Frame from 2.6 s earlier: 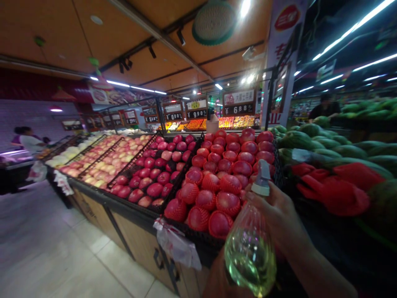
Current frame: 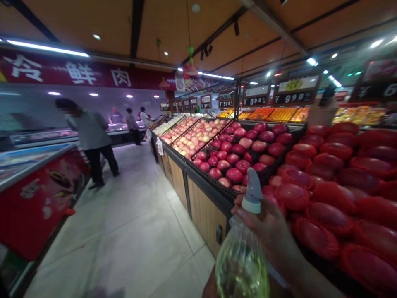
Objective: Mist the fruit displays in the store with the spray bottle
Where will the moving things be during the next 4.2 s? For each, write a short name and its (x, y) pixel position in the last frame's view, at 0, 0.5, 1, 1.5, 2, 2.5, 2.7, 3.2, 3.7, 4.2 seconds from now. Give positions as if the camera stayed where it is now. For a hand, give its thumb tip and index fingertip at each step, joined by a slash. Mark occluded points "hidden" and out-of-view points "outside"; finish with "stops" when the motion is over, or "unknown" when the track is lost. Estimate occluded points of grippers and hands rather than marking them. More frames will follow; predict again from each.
clear spray bottle with yellowish liquid: (243, 252) (209, 192) (200, 162) (207, 167) (207, 158) (212, 154) (211, 153) (207, 153) (200, 152) (194, 153)
right hand: (236, 207)/(240, 199) (205, 173)/(209, 169) (200, 150)/(204, 147) (205, 144)/(213, 144) (216, 141)/(222, 142) (221, 138)/(230, 139) (219, 137)/(225, 139) (210, 136)/(216, 139) (202, 137)/(207, 138) (194, 138)/(199, 138)

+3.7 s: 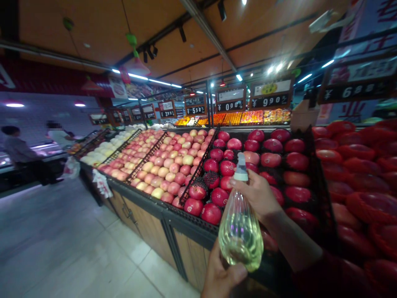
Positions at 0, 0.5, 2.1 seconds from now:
clear spray bottle with yellowish liquid: (240, 219) (223, 224) (164, 236)
left hand: (245, 270)/(239, 232) (226, 276)/(224, 241) unknown
right hand: (228, 180)/(233, 177) (210, 185)/(214, 179) (161, 194)/(174, 185)

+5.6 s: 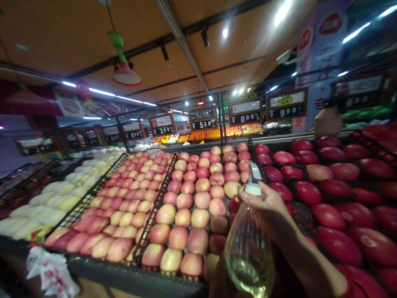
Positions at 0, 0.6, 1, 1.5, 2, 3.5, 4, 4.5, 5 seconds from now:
clear spray bottle with yellowish liquid: (249, 237) (250, 244) (225, 249) (180, 259) (153, 279) (205, 288) (231, 283) (228, 278) (232, 270)
right hand: (238, 191)/(243, 188) (238, 195)/(242, 190) (214, 198)/(222, 194) (168, 208)/(182, 202) (140, 216)/(146, 205) (197, 227)/(206, 214) (212, 226)/(221, 222) (207, 223)/(219, 227) (214, 214)/(224, 213)

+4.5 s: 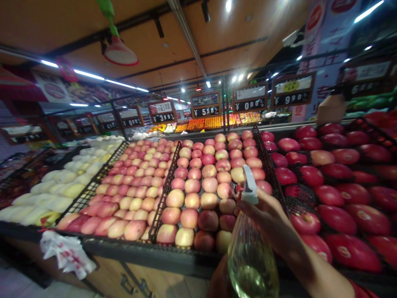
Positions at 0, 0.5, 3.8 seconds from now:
left hand: (238, 265)/(241, 254) (245, 271)/(241, 249) (248, 297)/(246, 244)
right hand: (235, 200)/(244, 204) (238, 193)/(244, 193) (247, 195)/(254, 197)

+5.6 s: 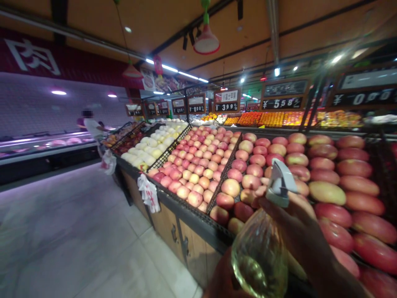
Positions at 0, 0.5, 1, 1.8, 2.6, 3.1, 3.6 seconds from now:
clear spray bottle with yellowish liquid: (262, 243) (207, 226) (201, 207) (213, 171) (177, 160) (166, 156) (157, 158)
left hand: outside/(256, 237) (196, 286)/(204, 223) (192, 249)/(207, 214) (206, 188)/(217, 178) (165, 172)/(181, 170) (156, 168)/(170, 167) (154, 169)/(164, 170)
right hand: (256, 197)/(260, 200) (202, 188)/(209, 190) (198, 178)/(202, 178) (216, 150)/(220, 152) (182, 141)/(187, 143) (167, 138)/(172, 139) (153, 141)/(158, 141)

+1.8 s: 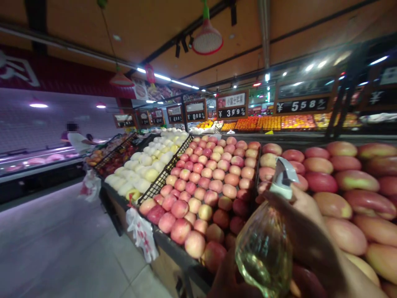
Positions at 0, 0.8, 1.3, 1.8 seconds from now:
clear spray bottle with yellowish liquid: (265, 236) (186, 201) (166, 193) (152, 197)
left hand: outside/(266, 240) (166, 231)/(193, 217) (150, 218)/(172, 208) (147, 217)/(164, 214)
right hand: (261, 189)/(263, 188) (191, 168)/(199, 169) (166, 163)/(174, 163) (143, 170)/(151, 168)

